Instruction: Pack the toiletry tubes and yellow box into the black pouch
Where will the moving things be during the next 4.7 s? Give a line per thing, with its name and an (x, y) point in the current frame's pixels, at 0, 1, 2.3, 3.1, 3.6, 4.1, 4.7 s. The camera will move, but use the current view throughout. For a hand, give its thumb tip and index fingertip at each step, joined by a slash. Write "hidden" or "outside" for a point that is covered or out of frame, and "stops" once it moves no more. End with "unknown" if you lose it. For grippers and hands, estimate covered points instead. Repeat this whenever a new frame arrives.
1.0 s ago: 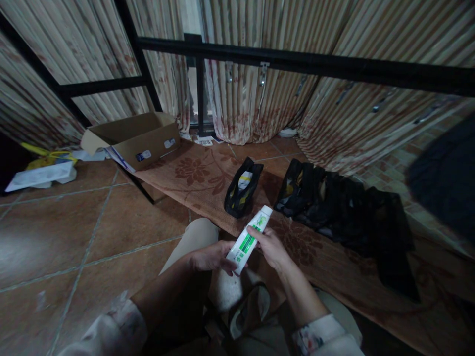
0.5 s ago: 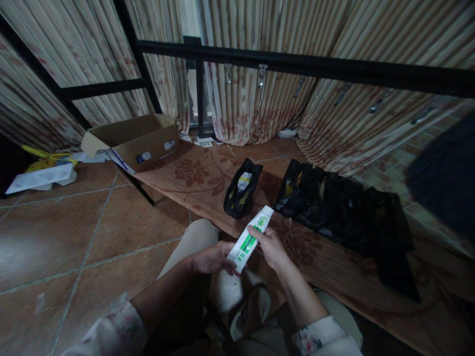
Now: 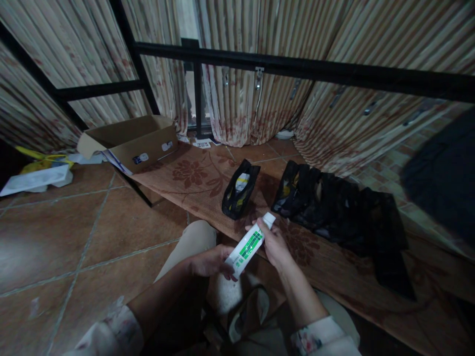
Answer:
white and green toothpaste tube: (249, 244) (250, 248) (244, 253) (245, 250) (245, 252) (230, 260) (236, 253)
left hand: (238, 278)/(243, 270) (238, 281)/(245, 273) (240, 279)/(241, 272) (242, 275)/(243, 266) (244, 256)/(243, 268) (239, 245)/(243, 256) (241, 259)/(248, 265)
right hand: (258, 219)/(253, 223) (266, 215)/(258, 221) (257, 220)/(250, 228) (261, 217)/(253, 219) (260, 217)/(251, 220) (244, 227)/(241, 235) (246, 226)/(248, 232)

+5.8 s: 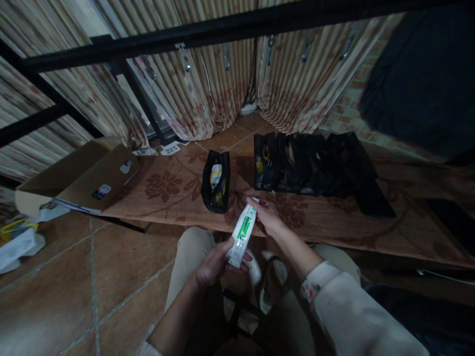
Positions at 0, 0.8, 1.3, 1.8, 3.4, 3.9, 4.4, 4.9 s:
white and green toothpaste tube: (243, 234) (210, 179) (228, 145) (251, 141) hidden (230, 153) (221, 155) (226, 151)
left hand: (234, 237)/(247, 250) (186, 213)/(206, 229) (196, 179)/(188, 170) (214, 170)/(208, 156) unknown
right hand: (248, 198)/(249, 205) (256, 187)/(250, 194) (252, 189)/(248, 195) (249, 191)/(245, 197) (244, 196)/(243, 201) (241, 199)/(239, 203) stops

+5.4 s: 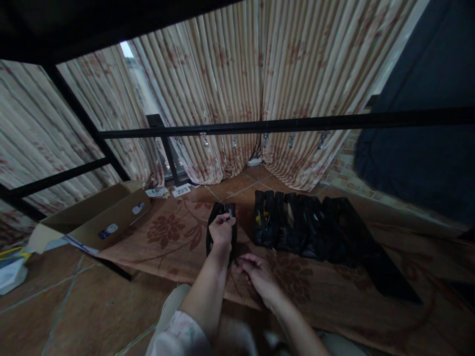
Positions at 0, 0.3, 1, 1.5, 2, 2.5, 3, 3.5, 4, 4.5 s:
black mesh zip pouch: (221, 233) (219, 233) (219, 234) (217, 233) (219, 230) (212, 246) (226, 237) (213, 238) stops
left hand: (234, 217)/(230, 215) (229, 217)/(227, 217) (218, 217)/(213, 213) (215, 214)/(213, 208) (219, 216)/(219, 211) (214, 237)/(214, 232) (214, 226)/(222, 227) (200, 264)/(193, 243) (219, 269)/(217, 272) (215, 268)/(214, 273)
right hand: (237, 259)/(236, 263) (238, 259)/(237, 263) (239, 258)/(237, 264) (238, 258)/(236, 265) (239, 257)/(237, 264) (242, 261)/(242, 244) (234, 266)/(238, 253) (225, 268)/(227, 270) (223, 268)/(224, 276) (218, 249)/(220, 257)

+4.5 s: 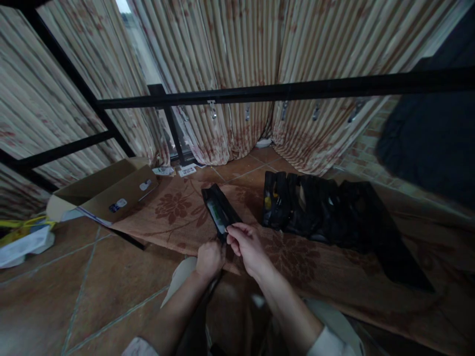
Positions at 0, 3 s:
black mesh zip pouch: (223, 215) (240, 202)
left hand: (222, 245)/(221, 249) (238, 222)/(238, 220)
right hand: (227, 227)/(228, 235) (246, 233)/(248, 228)

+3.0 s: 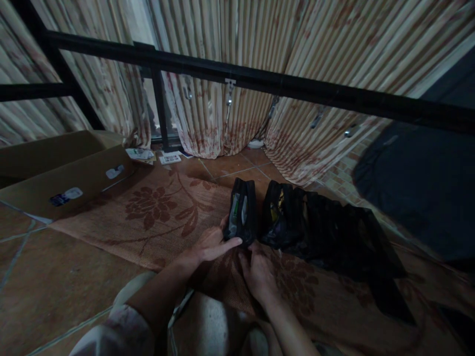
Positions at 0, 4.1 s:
black mesh zip pouch: (241, 214) (251, 205)

